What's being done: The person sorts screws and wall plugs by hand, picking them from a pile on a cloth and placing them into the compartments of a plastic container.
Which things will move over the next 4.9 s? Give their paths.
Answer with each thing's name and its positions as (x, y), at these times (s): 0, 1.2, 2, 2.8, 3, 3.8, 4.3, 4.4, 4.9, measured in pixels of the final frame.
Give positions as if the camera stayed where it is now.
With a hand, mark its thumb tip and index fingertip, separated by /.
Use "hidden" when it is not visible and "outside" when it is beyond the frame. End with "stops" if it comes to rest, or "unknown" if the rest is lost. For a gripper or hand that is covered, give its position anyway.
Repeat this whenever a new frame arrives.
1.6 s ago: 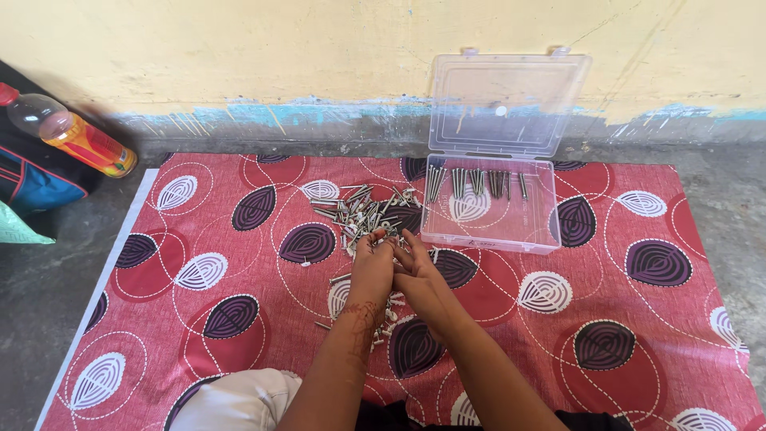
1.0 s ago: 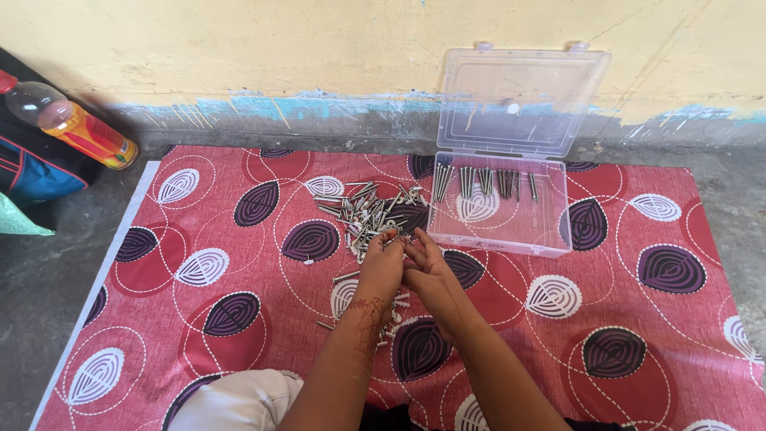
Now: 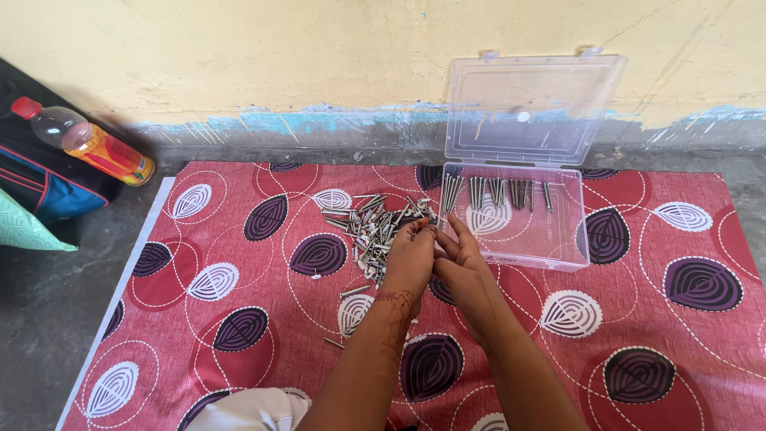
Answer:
pile of screws and white wall plugs: (379, 237) (379, 237) (379, 237) (379, 237) (379, 237) (378, 261) (361, 258) stops
left hand: (428, 228)/(431, 223) (477, 190)/(489, 193) (492, 190)/(497, 198) (486, 192)/(501, 201) (465, 200)/(482, 204) (364, 274)/(359, 262) (345, 256)/(355, 248) (350, 256)/(361, 248) (355, 252)/(372, 252)
right hand: (436, 259)/(451, 217) (494, 211)/(509, 176) (500, 205)/(513, 177) (489, 210)/(501, 175) (470, 213)/(476, 171) (395, 288)/(412, 245) (377, 279)/(395, 239) (369, 281)/(385, 236) (364, 281)/(372, 244)

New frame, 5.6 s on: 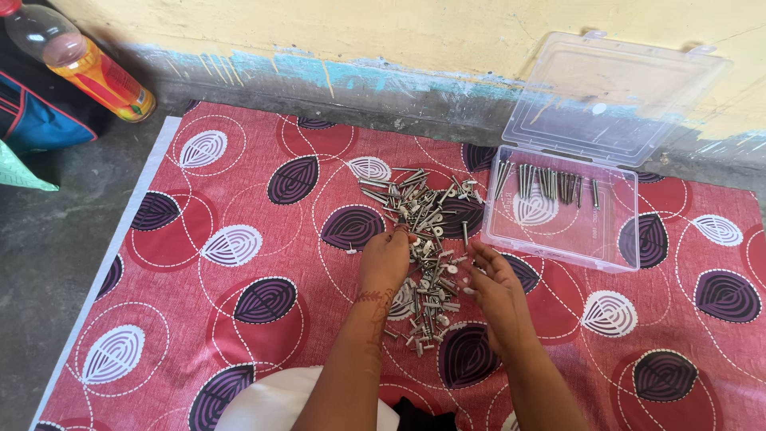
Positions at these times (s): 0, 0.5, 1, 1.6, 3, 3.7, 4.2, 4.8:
left hand: (403, 230)/(412, 244) (414, 233)/(412, 235) (419, 229)/(433, 241) (407, 231)/(405, 243) (393, 243)/(379, 241) (404, 239)/(400, 238) (412, 234)/(425, 240) (476, 215)/(487, 213)
right hand: (474, 274)/(477, 245) (449, 285)/(462, 246) (449, 279)/(456, 240) (471, 290)/(474, 253) (431, 298)/(441, 246) (426, 299)/(434, 244) (442, 286)/(449, 231) (506, 229)/(511, 203)

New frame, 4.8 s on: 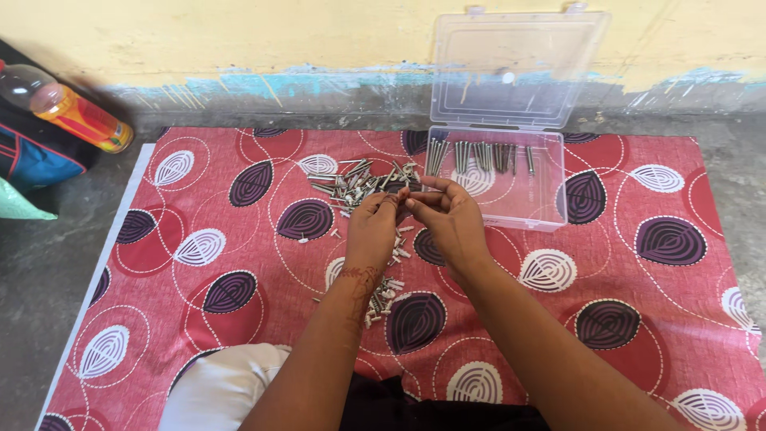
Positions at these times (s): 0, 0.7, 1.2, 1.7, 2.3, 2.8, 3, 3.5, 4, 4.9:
long silver screw: (405, 199) (460, 171) (481, 162) (480, 161) (482, 164) (485, 163) (486, 163) (487, 163) (488, 161) (509, 159)
left hand: (393, 195)/(406, 193) (454, 156)/(468, 167) (474, 153)/(477, 162) (475, 150)/(475, 161) (475, 147)/(469, 148) (479, 152)/(475, 155) (480, 151)/(474, 152) (479, 152)/(474, 152) (482, 153)/(479, 150) (503, 155)/(502, 161)
right hand: (411, 203)/(420, 180) (474, 173)/(473, 156) (487, 170)/(482, 154) (491, 174)/(489, 155) (487, 179)/(492, 154) (489, 178)/(494, 152) (489, 178)/(494, 152) (491, 177)/(497, 150) (493, 174)/(500, 145) (508, 167)/(531, 152)

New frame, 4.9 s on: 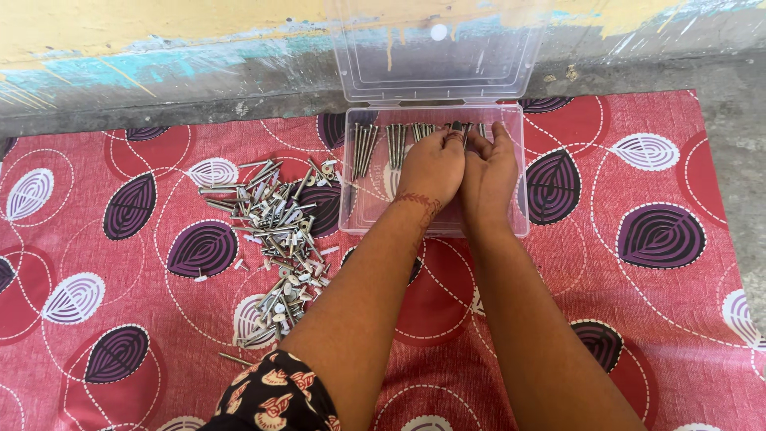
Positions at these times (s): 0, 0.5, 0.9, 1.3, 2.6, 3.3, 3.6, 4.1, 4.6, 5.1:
pile of screws and white wall plugs: (280, 231) (280, 231) (280, 231) (280, 231) (264, 268) (242, 299) (242, 299) (299, 262) (327, 256) (327, 256)
left hand: (455, 133)/(458, 138) (454, 132)/(461, 139) (408, 133)/(421, 137) (278, 207)/(300, 202) (226, 237)/(264, 229) (233, 235)/(267, 248) (237, 251)/(263, 259) (254, 249)/(286, 257) (244, 243)/(277, 253) (222, 236)/(258, 246)
right hand: (464, 147)/(496, 121) (467, 152)/(498, 119) (406, 146)/(432, 106) (344, 204)/(330, 165) (257, 254)/(269, 204) (279, 274)/(290, 213) (305, 269)/(318, 227) (299, 302)/(304, 234) (281, 302)/(285, 239) (305, 271)/(308, 227)

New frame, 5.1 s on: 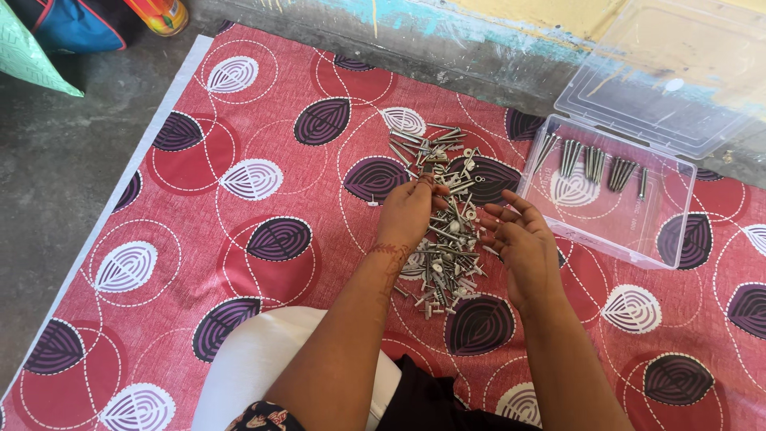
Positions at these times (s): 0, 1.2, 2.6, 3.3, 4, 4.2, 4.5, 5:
long silver screw: hidden hidden (463, 182) (513, 181) (647, 159) (654, 155) (630, 161) (617, 161)
left hand: (427, 177)/(444, 196) (452, 201)/(455, 201) (441, 179)/(455, 172) (484, 176)/(500, 173) (611, 151)/(621, 147) (621, 145)/(626, 142) (619, 145)/(624, 148) (612, 148)/(617, 156)
right hand: (502, 229)/(504, 195) (472, 220)/(485, 192) (479, 209)/(492, 178) (524, 233)/(533, 181) (660, 216)/(680, 161) (674, 212)/(693, 154) (661, 208)/(670, 159) (644, 192)/(653, 150)

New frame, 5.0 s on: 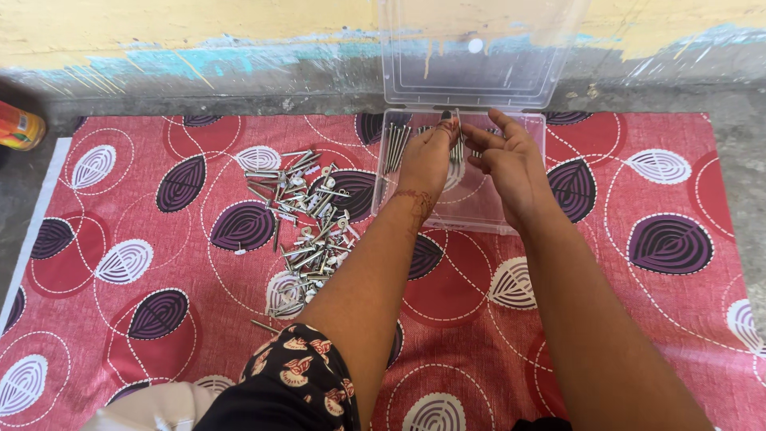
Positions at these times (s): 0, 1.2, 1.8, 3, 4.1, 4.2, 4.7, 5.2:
long silver screw: (458, 132) (460, 150) (460, 151) hidden hidden hidden hidden hidden
pile of screws and white wall plugs: (309, 218) (309, 218) (309, 218) (309, 218) (303, 241) (300, 244) stops
left hand: (447, 120)/(465, 125) (454, 135)/(456, 143) (453, 132)/(457, 137) (291, 238)/(309, 232) (272, 215)/(303, 219) (262, 211)/(290, 208) (270, 207)/(297, 201) (281, 216)/(305, 221)
right hand: (486, 157)/(491, 109) (477, 161)/(483, 122) (479, 160)/(486, 120) (368, 262)/(380, 221) (304, 261)/(317, 212) (306, 254)/(313, 204) (322, 248)/(323, 203) (341, 243)/(341, 205)

